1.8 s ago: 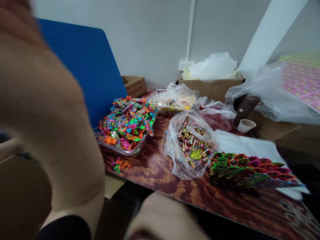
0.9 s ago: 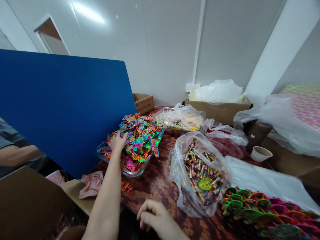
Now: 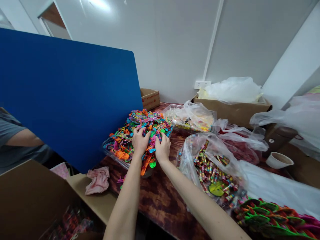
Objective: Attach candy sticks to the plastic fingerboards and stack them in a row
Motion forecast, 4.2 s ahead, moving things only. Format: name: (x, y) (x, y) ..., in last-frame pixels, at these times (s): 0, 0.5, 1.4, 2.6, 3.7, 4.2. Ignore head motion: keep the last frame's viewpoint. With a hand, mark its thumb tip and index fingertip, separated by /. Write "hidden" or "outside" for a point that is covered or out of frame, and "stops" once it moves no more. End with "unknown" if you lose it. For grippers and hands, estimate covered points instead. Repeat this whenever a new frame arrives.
bunch of colorful plastic fingerboards: (151, 141) (161, 152) (175, 186) (167, 180) stops
wrapped candy stick: hidden hidden hidden (213, 214) (221, 217) outside
left hand: (150, 132)/(146, 128) (159, 129)/(159, 127) (174, 168)/(175, 163) (185, 201)/(189, 191) (203, 212)/(202, 220) (205, 212)/(204, 222)

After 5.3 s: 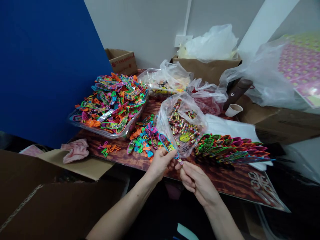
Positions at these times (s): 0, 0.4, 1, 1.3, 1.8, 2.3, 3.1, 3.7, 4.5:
blue fingerboard with yellow graphic: (169, 146) (169, 144) (176, 143) (195, 157) (227, 164) (225, 160) hidden hidden hidden
wrapped candy stick: (182, 165) (182, 165) (186, 167) (200, 175) hidden hidden hidden hidden hidden
left hand: (178, 150)/(173, 159) (181, 152)/(175, 161) (185, 153)/(176, 160) (199, 166)/(193, 170) (201, 168)/(204, 163) (207, 162)/(211, 159) (235, 154)/(235, 153) (232, 160)/(236, 152) (160, 162)/(163, 158)
right hand: (182, 164)/(178, 170) (182, 166)/(178, 172) (186, 167)/(181, 174) (197, 174)/(193, 172) (217, 162)/(216, 161) (215, 160)/(214, 163) (218, 161)/(214, 162) (219, 164)/(214, 163) (178, 141)/(177, 139)

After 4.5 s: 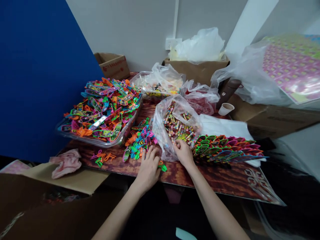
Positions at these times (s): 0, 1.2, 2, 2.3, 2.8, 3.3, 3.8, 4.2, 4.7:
green fingerboard with pink graphic: (161, 165) (166, 154) (162, 153) (159, 150) (158, 150) (159, 146) (163, 145) (165, 145) (169, 144)
wrapped candy stick: hidden (180, 150) (181, 152) (173, 162) (172, 163) (172, 162) (176, 163) (179, 169) hidden
left hand: (158, 168)/(161, 163) (166, 157)/(165, 162) (167, 149)/(171, 150) (161, 145)/(165, 147) (164, 148)/(167, 148) (166, 147)/(166, 154) (174, 153)/(168, 161) (178, 154)/(171, 161) (181, 153)/(173, 160)
right hand: (175, 144)/(174, 142) (177, 154)/(175, 153) (179, 155)/(174, 154) (173, 164)/(169, 159) (172, 167)/(167, 161) (174, 165)/(168, 166) (175, 165)/(172, 170) (179, 162)/(174, 171) unknown

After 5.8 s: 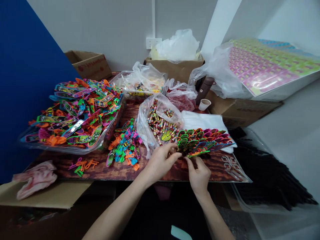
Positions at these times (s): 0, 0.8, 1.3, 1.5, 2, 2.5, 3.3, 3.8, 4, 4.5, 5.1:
magenta fingerboard with yellow graphic: hidden hidden hidden hidden hidden hidden (134, 147) (146, 153) (148, 153) (154, 164) (144, 149)
wrapped candy stick: hidden hidden hidden hidden hidden hidden (158, 147) (156, 146) (157, 149) (147, 144) (157, 162)
left hand: (181, 154)/(181, 147) (196, 144)/(198, 142) (196, 146)/(198, 144) (193, 144)/(195, 145) (197, 143)/(198, 144) (154, 151)/(154, 143) (134, 152)/(136, 150) (141, 155)/(147, 155) (144, 157)/(149, 157) (158, 167)/(157, 170) (147, 148)/(147, 154)
right hand: (187, 158)/(187, 158) (188, 153)/(187, 153) (188, 154)/(187, 154) (188, 154)/(186, 153) (188, 154)/(186, 154) (189, 158)/(187, 155) (157, 142)/(155, 139) (154, 150)/(152, 149) (154, 151)/(153, 152) (149, 144)/(147, 145) (155, 166)/(149, 161)

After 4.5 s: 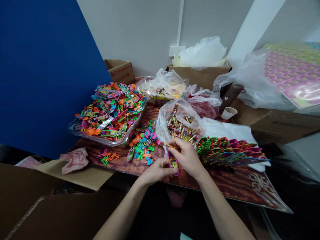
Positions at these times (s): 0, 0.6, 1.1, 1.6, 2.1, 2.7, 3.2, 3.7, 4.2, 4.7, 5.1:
magenta fingerboard with yellow graphic: (174, 166) (165, 150) (162, 148) (165, 147) (171, 150) (174, 150) (186, 153) (212, 165) hidden hidden hidden
wrapped candy stick: (169, 145) (178, 164) (176, 166) (180, 165) (182, 168) (184, 168) hidden hidden hidden hidden hidden
left hand: (179, 170)/(176, 173) (169, 150)/(168, 155) (170, 151)/(167, 157) (175, 149)/(171, 157) (180, 156)/(176, 165) (183, 155)/(177, 165) (192, 161)/(188, 167) (191, 164)/(194, 163) (204, 161)/(205, 152) (206, 153)/(204, 156) (206, 153)/(206, 156)
right hand: (171, 146)/(169, 147) (176, 168)/(170, 162) (177, 169)/(172, 160) (180, 163)/(176, 167) (181, 168)/(180, 175) (182, 169)/(181, 176) (188, 169)/(185, 170) (201, 163)/(200, 162) (199, 161)/(197, 160) stops

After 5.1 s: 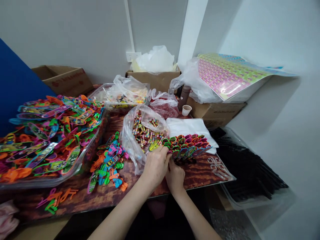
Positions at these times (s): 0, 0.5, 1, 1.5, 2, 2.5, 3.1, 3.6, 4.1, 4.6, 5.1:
blue fingerboard with pink graphic: hidden hidden (111, 178) (106, 175) (115, 173) (129, 170) (120, 165) (119, 164) (121, 166) (127, 168) (129, 168)
wrapped candy stick: hidden hidden hidden hidden (146, 151) (141, 160) (140, 165) (140, 174) (140, 177) (144, 181) (147, 182)
left hand: (169, 155)/(169, 157) (138, 177)/(141, 173) (109, 183)/(117, 172) (108, 172)/(111, 175) (116, 174)/(118, 178) (123, 170)/(124, 163) (123, 161)/(129, 167) (128, 165)/(132, 176) (132, 168)/(132, 180) (139, 171)/(138, 185) (143, 174)/(141, 187)
right hand: (168, 163)/(167, 160) (168, 166)/(170, 164) (146, 153)/(142, 150) (144, 152)/(141, 147) (142, 151)/(144, 151) (134, 163)/(140, 159) (139, 168)/(138, 167) (138, 178)/(134, 179) (137, 178)/(139, 182) (144, 181)/(144, 191) (145, 184)/(148, 193)

